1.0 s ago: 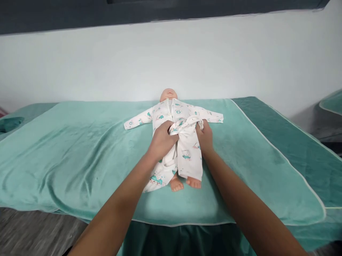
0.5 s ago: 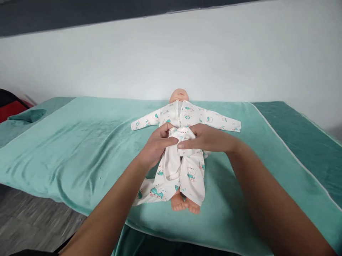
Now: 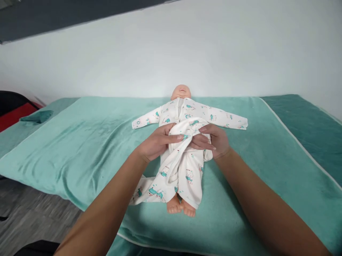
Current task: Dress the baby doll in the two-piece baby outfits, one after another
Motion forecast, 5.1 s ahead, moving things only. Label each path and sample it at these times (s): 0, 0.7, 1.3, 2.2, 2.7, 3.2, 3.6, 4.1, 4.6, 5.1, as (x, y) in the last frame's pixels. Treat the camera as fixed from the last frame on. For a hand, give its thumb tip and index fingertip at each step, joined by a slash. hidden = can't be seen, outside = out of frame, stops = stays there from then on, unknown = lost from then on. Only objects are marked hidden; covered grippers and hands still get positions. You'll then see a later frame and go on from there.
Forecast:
white printed baby pants: (179, 162) (180, 171) (173, 167) (169, 173) (178, 185) (187, 206) (187, 205) (185, 203) (171, 190) (173, 178)
left hand: (185, 135)/(184, 134) (187, 120)/(171, 129) (176, 140)/(176, 142) (168, 130)/(173, 137) (169, 161)/(171, 173) (169, 210)/(172, 202) (159, 207)/(162, 208) (156, 189)/(160, 194) (153, 150)/(154, 149) (154, 146)/(153, 147)
right hand: (196, 128)/(205, 141) (165, 160)/(169, 157) (176, 134)/(172, 130) (169, 169)/(167, 161) (171, 155)/(171, 155) (176, 174)/(177, 175) (178, 177)/(179, 178) (171, 177)/(182, 175) (170, 166)/(177, 165) (172, 148)/(176, 152)

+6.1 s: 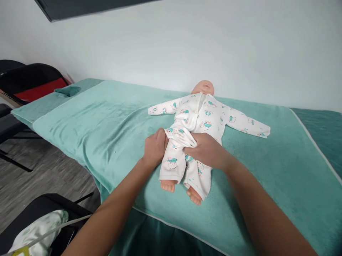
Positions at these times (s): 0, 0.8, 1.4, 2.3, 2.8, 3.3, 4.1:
white printed baby shirt: (201, 115) (201, 115) (201, 115) (198, 113) (198, 111) (209, 115) (227, 121)
left hand: (166, 134)/(165, 139) (166, 146)/(165, 152) (164, 139)/(164, 140) (178, 132)/(176, 132) (184, 124)/(188, 123) (158, 106)/(161, 113) (173, 131)/(173, 133)
right hand: (188, 148)/(192, 149) (186, 143)/(188, 147) (185, 142)/(189, 147) (197, 132)/(203, 132) (202, 129)/(201, 133) (236, 124)/(239, 127) (210, 149)/(210, 150)

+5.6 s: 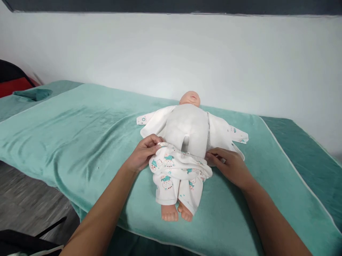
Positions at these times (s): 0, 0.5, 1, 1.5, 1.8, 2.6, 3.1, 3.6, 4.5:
white printed baby pants: (180, 174) (178, 174) (179, 172) (180, 171) (179, 171) (186, 160) (185, 161) (184, 156) (185, 159)
left hand: (160, 145)/(159, 145) (162, 143)/(160, 144) (161, 141)/(159, 143) (164, 143)/(160, 142) (163, 144)/(158, 142) (172, 115)/(166, 117) (174, 131)/(169, 130) (173, 114)/(168, 116) (172, 120)/(169, 125)
right hand: (207, 155)/(205, 159) (199, 167)/(202, 165) (204, 158)/(207, 163) (207, 145)/(209, 150) (201, 157)/(202, 155) (211, 137)/(210, 139) (211, 135)/(205, 131) (204, 129)/(207, 130) (207, 123)/(212, 130)

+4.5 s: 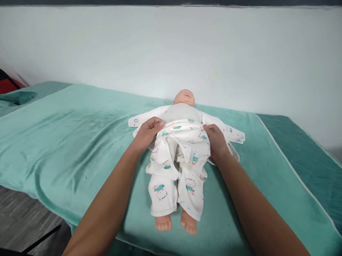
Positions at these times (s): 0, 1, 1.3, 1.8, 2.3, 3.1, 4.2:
left hand: (165, 123)/(162, 127) (167, 127)/(165, 129) (165, 130)/(159, 133) (164, 117)/(159, 124) (164, 131)/(162, 130) (164, 131)/(169, 131) (162, 135)/(169, 131)
right hand: (202, 124)/(207, 132) (203, 109)/(197, 117) (204, 111)/(204, 123) (194, 117)/(202, 128) (199, 124)/(201, 137) (200, 134)/(199, 130) (197, 164)/(193, 149)

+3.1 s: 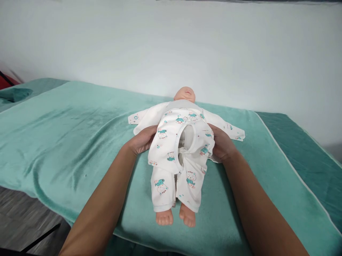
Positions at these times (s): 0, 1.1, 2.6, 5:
right hand: (201, 131)/(200, 127) (199, 161)/(194, 146) (196, 138)/(194, 132) unknown

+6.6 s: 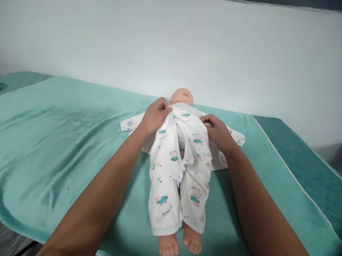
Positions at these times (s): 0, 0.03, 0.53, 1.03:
right hand: (200, 123)/(201, 122) (200, 123)/(201, 122) (198, 114)/(199, 116) (190, 111)/(195, 113)

